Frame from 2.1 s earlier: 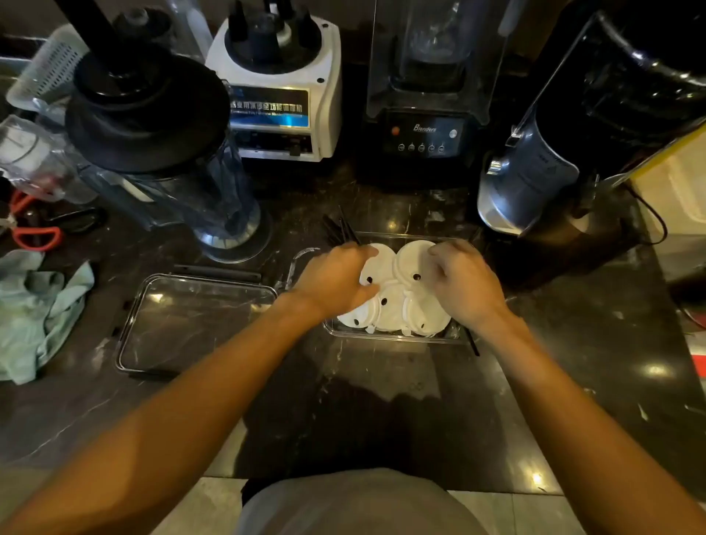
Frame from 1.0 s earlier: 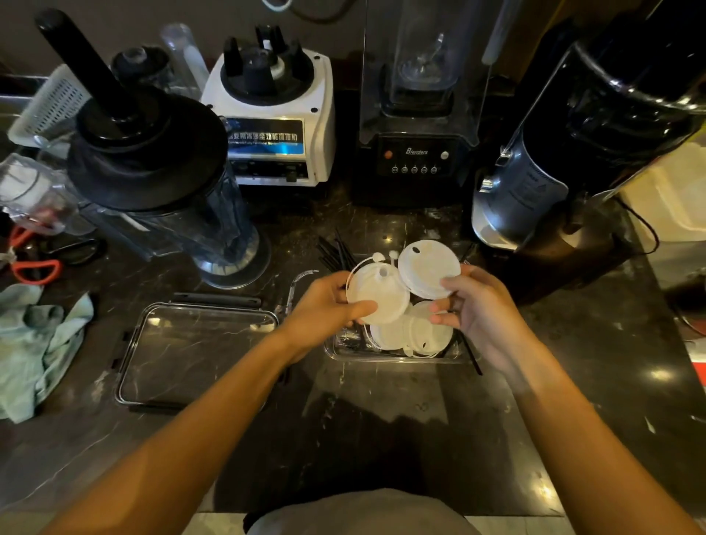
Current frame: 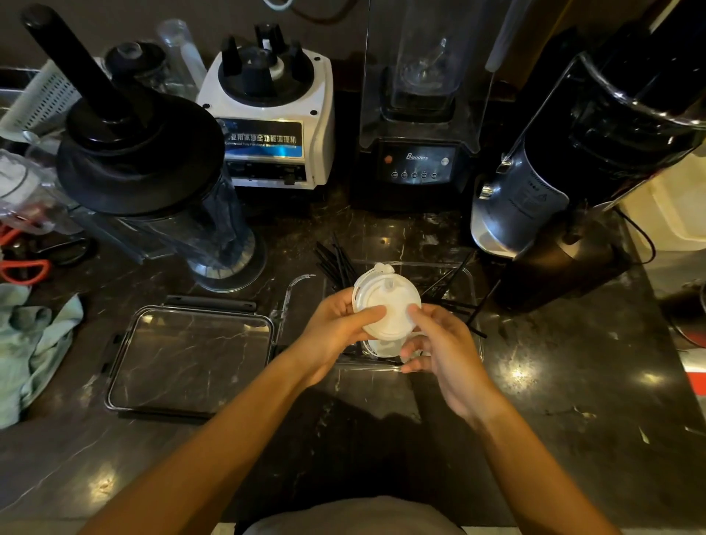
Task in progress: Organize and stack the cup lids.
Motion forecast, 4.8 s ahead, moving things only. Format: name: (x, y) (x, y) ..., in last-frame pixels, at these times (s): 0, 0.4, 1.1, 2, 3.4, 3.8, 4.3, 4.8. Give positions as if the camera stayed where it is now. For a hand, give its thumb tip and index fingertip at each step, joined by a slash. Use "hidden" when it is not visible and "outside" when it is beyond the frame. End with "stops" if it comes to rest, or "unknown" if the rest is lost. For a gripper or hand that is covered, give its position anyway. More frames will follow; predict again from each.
white plastic cup lid: (390, 306) (379, 317) (345, 309) (333, 301) (342, 313) (347, 313) (360, 315) (367, 312)
white plastic cup lid: hidden hidden hidden (420, 341) (427, 287) (424, 310) (430, 323) (439, 285)
left hand: (381, 312)/(386, 295) (368, 308)/(376, 305) (342, 299)/(348, 292) (314, 296)/(321, 296) (329, 318)/(331, 308) (334, 317)/(335, 307) (348, 319)/(349, 312) (349, 307)/(364, 301)
right hand: (409, 309)/(401, 314) (399, 318)/(395, 321) (368, 293)/(360, 301) (364, 287)/(371, 289) (453, 288)/(447, 287) (449, 294)/(441, 296) (450, 304)/(444, 304) (458, 287)/(448, 288)

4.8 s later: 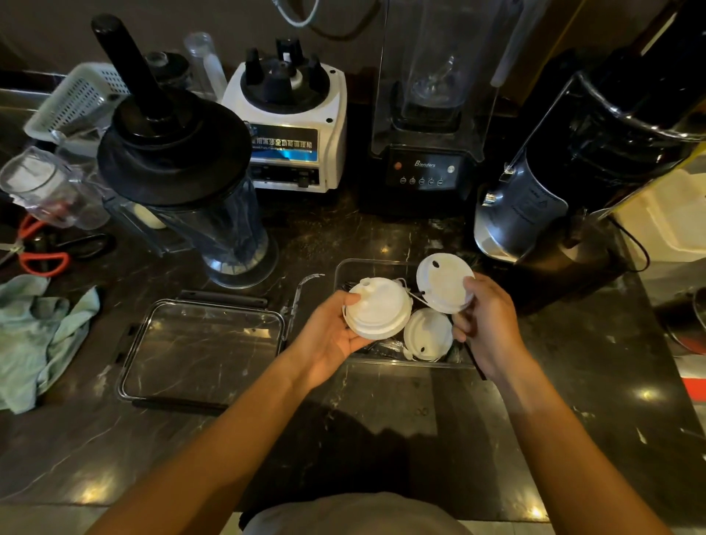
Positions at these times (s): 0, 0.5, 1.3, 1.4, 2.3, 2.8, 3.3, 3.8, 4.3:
white plastic cup lid: (377, 307) (376, 287) hidden hidden hidden hidden hidden hidden hidden
white plastic cup lid: (446, 282) (434, 327) (357, 291) (346, 296) (246, 342) (224, 344) (237, 342) (241, 344) (244, 345)
left hand: (361, 301)/(374, 297) (360, 292)/(370, 288) (329, 296)/(342, 283) (316, 299)/(332, 286) (220, 321)/(246, 308) (199, 326)/(218, 319) (217, 342)/(220, 337) (227, 341)/(217, 331) (323, 290)/(320, 278)
right hand: (464, 284)/(455, 286) (450, 306)/(447, 314) (383, 286)/(384, 306) (368, 294)/(375, 316) (268, 331)/(271, 328) (245, 333)/(249, 328) (254, 338)/(265, 334) (259, 340)/(266, 338) (342, 299)/(344, 297)

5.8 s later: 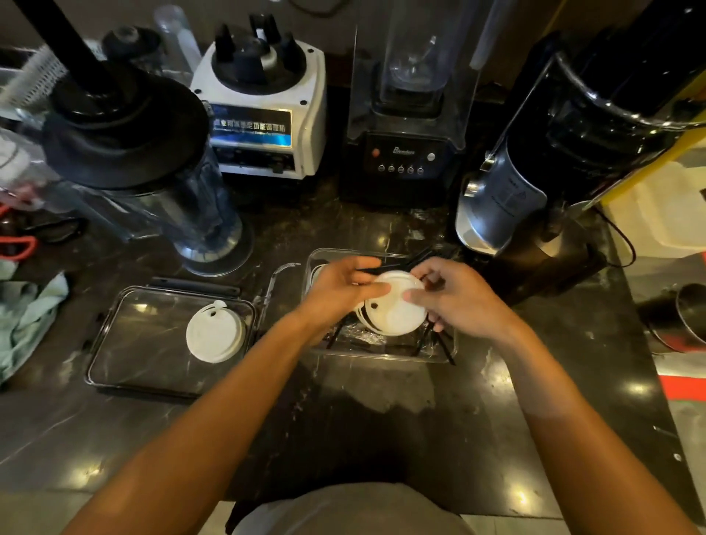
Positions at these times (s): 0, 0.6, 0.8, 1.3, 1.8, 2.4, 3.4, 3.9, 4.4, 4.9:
white plastic cup lid: (395, 302) (297, 290) (262, 306) (209, 329) (213, 334) (199, 332) (202, 328) (202, 328) hidden hidden
white plastic cup lid: (321, 276) (321, 276) (321, 276) (321, 276) (321, 276) (321, 276) (343, 269) (311, 288) (212, 330) (215, 331)
left hand: (384, 286)/(378, 265) (277, 293)/(275, 280) (239, 307)/(238, 293) (190, 324)/(182, 312) (197, 329)/(195, 319) (205, 305)/(201, 290) (308, 275)/(302, 247) (283, 287)/(282, 279) (189, 333)/(180, 332) (195, 330)/(192, 328)
right hand: (406, 290)/(410, 279) (311, 283)/(319, 290) (274, 291)/(281, 293) (227, 320)/(236, 326) (231, 330)/(240, 328) (228, 316)/(239, 318) (351, 276)/(346, 280) (324, 274)/(325, 264) (225, 309)/(232, 309) (224, 310)/(229, 312)

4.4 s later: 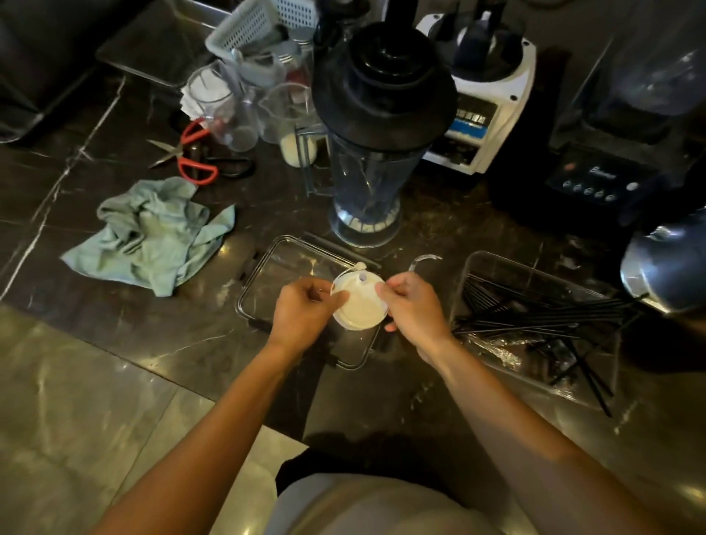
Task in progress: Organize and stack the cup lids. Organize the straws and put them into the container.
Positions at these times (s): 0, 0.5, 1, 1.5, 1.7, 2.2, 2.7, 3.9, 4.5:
left hand: (345, 296)/(335, 292) (343, 294)/(337, 291) (347, 294)/(339, 286) (341, 298)/(337, 289) (342, 300)/(336, 288) (343, 297)/(337, 285) (347, 286)/(340, 285) (353, 281)/(343, 278) (513, 294)/(513, 275)
right hand: (380, 284)/(382, 285) (374, 283)/(377, 287) (379, 288)/(378, 291) (379, 292)/(377, 293) (379, 294)/(378, 294) (379, 294)/(376, 292) (371, 292)/(372, 292) (371, 290)/(373, 292) (516, 315)/(514, 316)

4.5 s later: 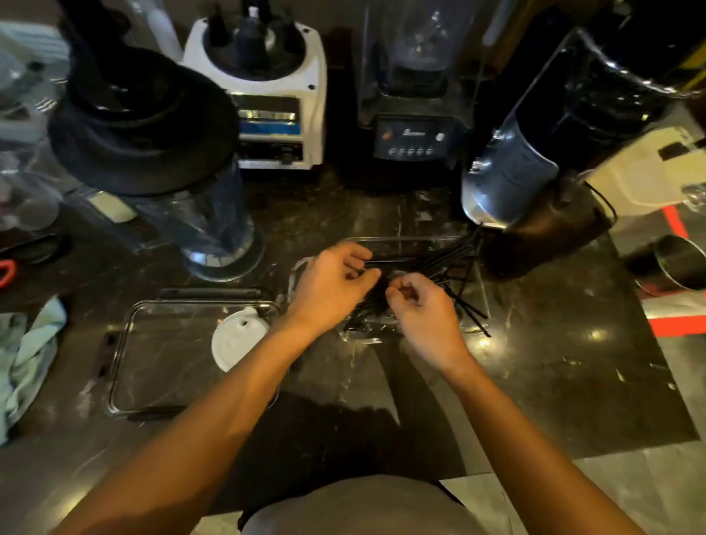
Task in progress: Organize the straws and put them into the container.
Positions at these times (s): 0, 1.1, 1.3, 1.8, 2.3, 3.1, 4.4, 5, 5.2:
bunch of black straws: (414, 271) (416, 277) (413, 276) (416, 256) (399, 249) (409, 255) (396, 265) (376, 253) (370, 258)
left hand: (377, 273)/(371, 255) (415, 290)/(415, 267) (415, 286)/(412, 271) (412, 266)/(409, 255) (400, 262)/(397, 252) (409, 265)/(406, 265) (424, 255)/(425, 249) (393, 234)/(392, 235) (387, 240)/(390, 241)
right hand: (388, 289)/(386, 291) (423, 301)/(430, 288) (434, 301)/(441, 284) (439, 276)/(444, 261) (475, 249)/(451, 257) (480, 234)/(468, 248) (407, 273)/(401, 280) (407, 272)/(410, 286) (395, 265)/(402, 282)

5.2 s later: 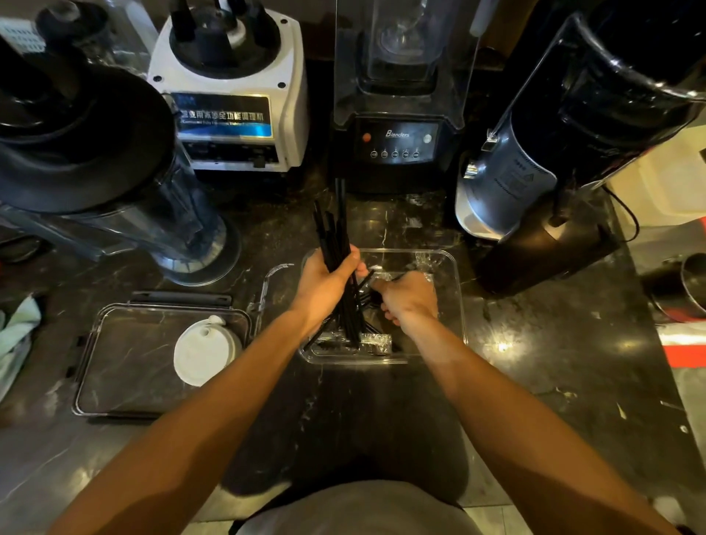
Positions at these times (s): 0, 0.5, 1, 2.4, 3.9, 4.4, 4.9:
bunch of black straws: (341, 270) (344, 277) (355, 275) (362, 282) (354, 268) (272, 276) (121, 327)
left hand: (355, 254)/(359, 254) (360, 267)/(358, 262) (371, 266)/(373, 259) (376, 289)/(378, 272) (374, 246)/(373, 249) (265, 223)/(261, 227) (122, 306)/(122, 303)
right hand: (372, 277)/(379, 295) (371, 287)/(376, 291) (373, 271)/(373, 273) (382, 250)/(390, 265) (389, 250)/(390, 228) (275, 320)/(283, 299) (167, 364)/(155, 356)

